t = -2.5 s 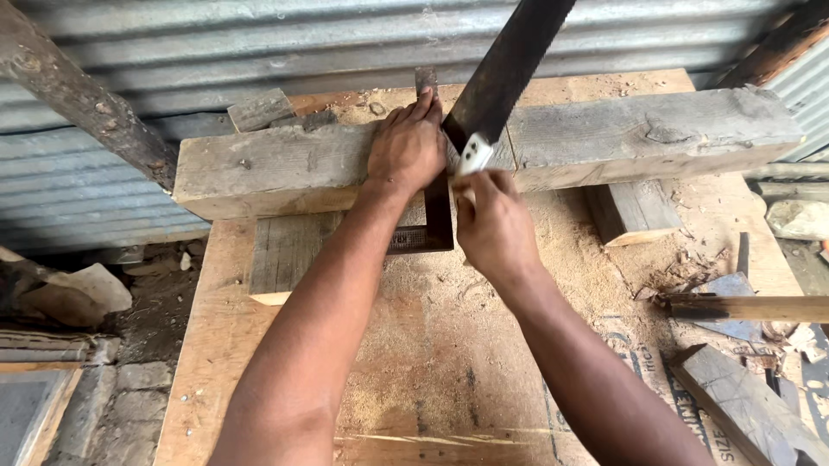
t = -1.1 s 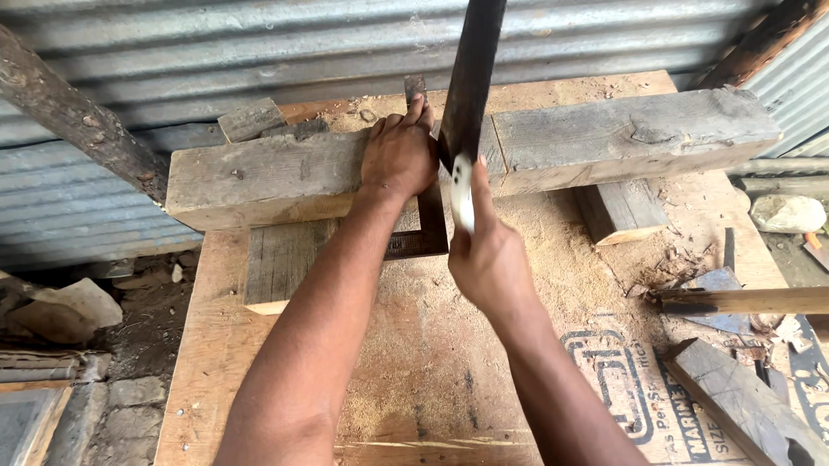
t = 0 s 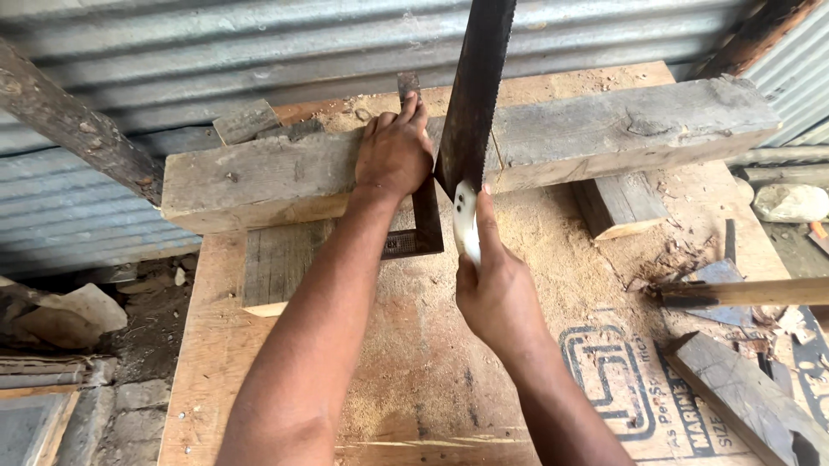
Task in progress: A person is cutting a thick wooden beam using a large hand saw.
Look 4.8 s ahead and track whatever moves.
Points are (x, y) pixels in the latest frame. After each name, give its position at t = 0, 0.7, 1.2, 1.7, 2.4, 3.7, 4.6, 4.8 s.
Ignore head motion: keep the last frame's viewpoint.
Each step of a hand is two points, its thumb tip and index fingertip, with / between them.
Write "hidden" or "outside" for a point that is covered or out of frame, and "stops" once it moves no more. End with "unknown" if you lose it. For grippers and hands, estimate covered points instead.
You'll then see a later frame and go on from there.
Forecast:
hand saw with white handle: (471, 116) (474, 113) (483, 112) (457, 82) (485, 114) (611, 163) (524, 185) (512, 173)
metal try square: (425, 198) (425, 198) (425, 198) (425, 198) (425, 198) (201, 316) (234, 338) (234, 338)
left hand: (425, 141)/(421, 105) (425, 141)/(420, 107) (423, 142)/(419, 107) (422, 140)/(420, 108) (424, 141)/(420, 106) (222, 305)/(203, 295) (487, 201)/(455, 102) (482, 202)/(465, 114)
right hand: (467, 264)/(479, 194) (471, 261)/(481, 194) (471, 266)/(488, 198) (455, 217)/(468, 148) (479, 269)/(491, 198) (582, 322)/(561, 323) (546, 311)/(529, 296) (536, 292)/(534, 244)

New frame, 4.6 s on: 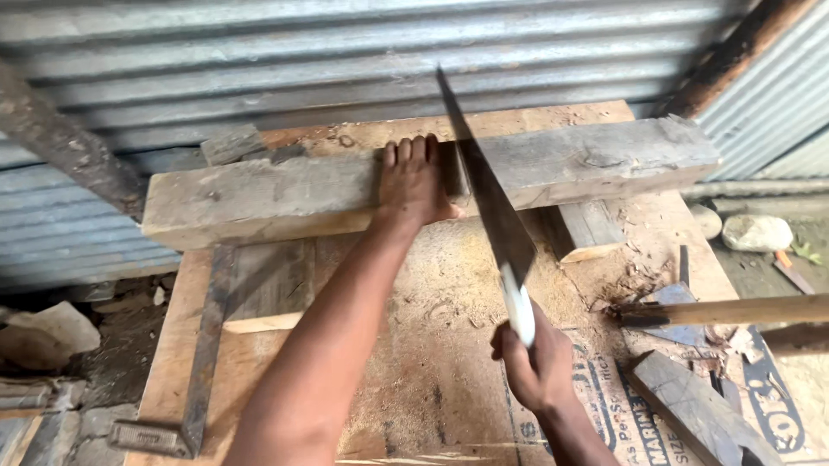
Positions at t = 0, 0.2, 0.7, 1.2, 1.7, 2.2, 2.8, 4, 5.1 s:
hand saw with white handle: (492, 207) (481, 196) (479, 187) (478, 195) (477, 185) (490, 231) (493, 235) (494, 235) (506, 260)
right hand: (513, 326)/(499, 312) (503, 308)/(502, 262) (494, 305)/(499, 278) (481, 298)/(494, 269) (495, 286)/(505, 264) (505, 346)/(519, 334) (505, 350)/(517, 342) (501, 348)/(518, 345) (520, 379)/(537, 383)

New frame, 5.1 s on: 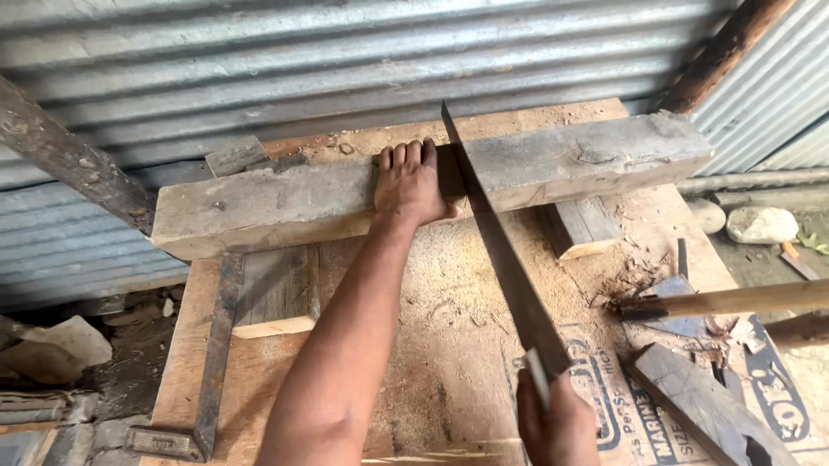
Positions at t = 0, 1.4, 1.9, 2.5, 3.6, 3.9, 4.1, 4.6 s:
hand saw with white handle: (503, 259) (491, 242) (499, 265) (504, 254) (466, 166) (482, 214) (493, 258) (474, 179)
left hand: (458, 215)/(428, 136) (457, 216)/(427, 137) (453, 211)/(429, 135) (458, 210)/(430, 134) (458, 215)/(426, 145) (458, 216)/(429, 136) (442, 205)/(429, 138) (458, 216)/(428, 135)
right hand: (520, 376)/(536, 380) (501, 353)/(518, 343) (510, 387)/(525, 363) (525, 379)/(540, 376) (474, 252)/(478, 261) (501, 318)/(501, 310) (499, 366)/(512, 355) (486, 269)/(493, 254)

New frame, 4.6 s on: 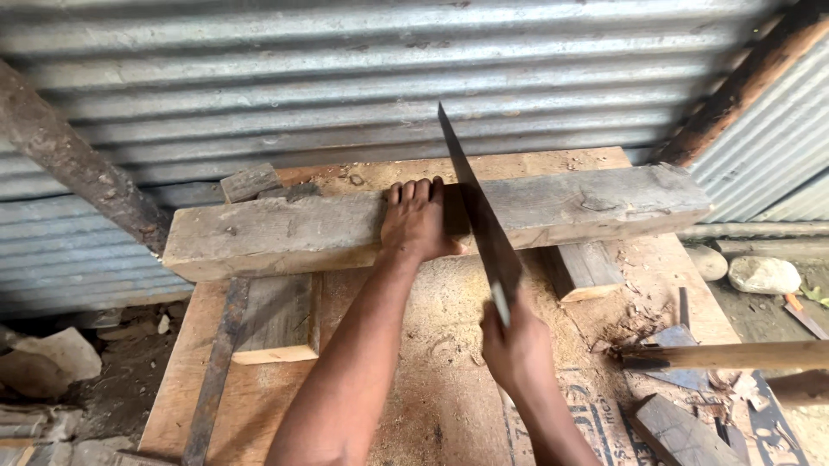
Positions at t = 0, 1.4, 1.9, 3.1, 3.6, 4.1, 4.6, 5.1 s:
hand saw with white handle: (482, 220) (487, 246) (496, 279) (496, 288) (491, 283) (483, 238) (477, 218) (491, 262)
left hand: (464, 255)/(439, 175) (464, 257)/(437, 180) (466, 254)/(440, 176) (448, 241)/(440, 178) (458, 253)/(439, 175) (429, 233)/(439, 175) (462, 253)/(438, 176) (466, 249)/(438, 178)
right hand: (490, 310)/(497, 295) (496, 344)/(504, 335) (508, 391)/(502, 422) (504, 410)/(506, 407) (500, 395)/(515, 383) (492, 342)/(506, 335) (487, 317)/(500, 312) (500, 370)/(511, 363)

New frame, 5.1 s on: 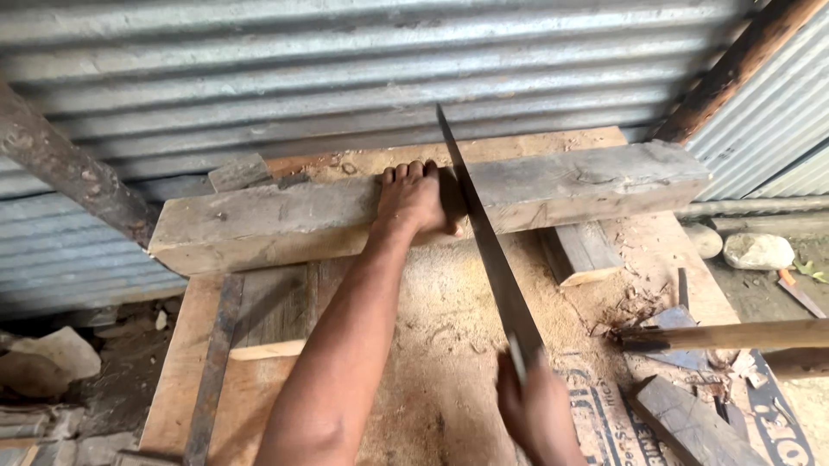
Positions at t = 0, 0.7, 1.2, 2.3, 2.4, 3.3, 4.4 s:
hand saw with white handle: (490, 249) (477, 197) (489, 241) (488, 263) (497, 267) (473, 195) (483, 220)
thick weathered wooden beam: (434, 206) (440, 197) (433, 197) (428, 193) stops
left hand: (463, 235)/(433, 164) (460, 217)/(442, 199) (452, 209)/(427, 190) (455, 215)/(431, 164) (447, 217)/(431, 162) stops
right hand: (501, 357)/(512, 349) (489, 295)/(498, 280) (502, 348)/(509, 371) (498, 372)/(506, 350) (507, 378)/(521, 383) (485, 289)/(491, 282) (495, 324)/(508, 306)

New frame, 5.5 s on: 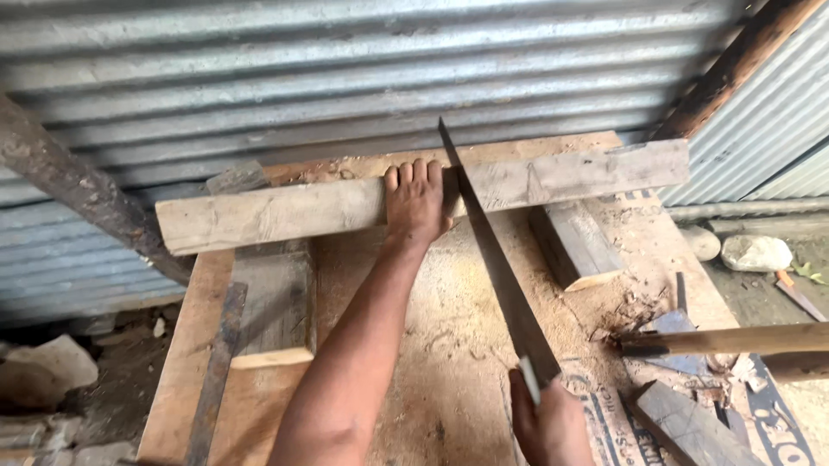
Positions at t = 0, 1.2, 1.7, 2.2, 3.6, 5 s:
hand saw with white handle: (497, 265) (491, 263) (485, 246) (473, 205) (487, 258) (478, 220)
left hand: (446, 224)/(435, 169) (446, 221)/(432, 171) (436, 220)/(431, 166) (444, 222)/(434, 177) (427, 212)/(432, 168) (438, 220)/(434, 170)
right hand: (514, 376)/(527, 410) (503, 371)/(503, 397) (498, 346)/(510, 346) (481, 303)/(499, 291) (499, 365)/(516, 355) (488, 319)/(507, 323)

